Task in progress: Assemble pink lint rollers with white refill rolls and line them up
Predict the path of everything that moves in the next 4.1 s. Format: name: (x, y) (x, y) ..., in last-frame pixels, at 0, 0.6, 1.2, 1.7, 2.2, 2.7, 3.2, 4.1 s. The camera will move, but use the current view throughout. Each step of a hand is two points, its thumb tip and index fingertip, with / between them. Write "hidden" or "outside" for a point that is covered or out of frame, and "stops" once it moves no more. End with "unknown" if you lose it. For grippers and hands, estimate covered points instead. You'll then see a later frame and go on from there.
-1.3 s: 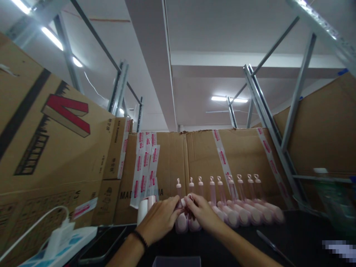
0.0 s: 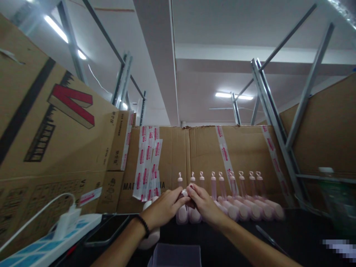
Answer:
pink lint roller with translucent handle: (158, 213) (158, 208) (161, 205) (182, 216) (178, 228) (175, 231) (175, 233) (174, 244)
pink hook cap: (185, 193) (186, 190) (187, 187) (194, 172) (179, 178) (176, 180) (175, 182) (175, 195)
left hand: (189, 198)/(188, 201) (187, 196)/(185, 196) (188, 192)/(187, 190) (168, 164)/(176, 174) (163, 170)/(167, 182) (165, 171)/(168, 182) stops
right hand: (186, 188)/(189, 197) (187, 183)/(189, 193) (187, 181)/(189, 191) (193, 162)/(199, 176) (178, 168)/(188, 179) (175, 170)/(185, 181) (173, 173)/(185, 182) (172, 187)/(180, 199)

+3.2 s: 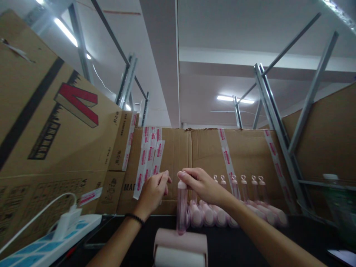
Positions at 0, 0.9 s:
pink lint roller with translucent handle: (181, 237) (181, 248)
pink hook cap: (182, 185) (182, 198)
right hand: (179, 175)/(191, 185) (178, 190)/(186, 202)

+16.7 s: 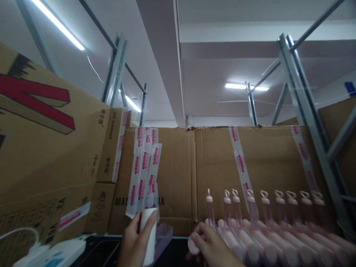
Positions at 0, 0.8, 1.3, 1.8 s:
white refill roll: (149, 234) (133, 233) (146, 229) (149, 227)
round pink end plug: (194, 244) hidden hidden (163, 248)
left hand: (159, 212)/(155, 215) (137, 210)/(138, 217) (141, 210)/(147, 216) (143, 209)/(145, 210)
right hand: (189, 235)/(191, 241) (167, 243)/(160, 243) unknown

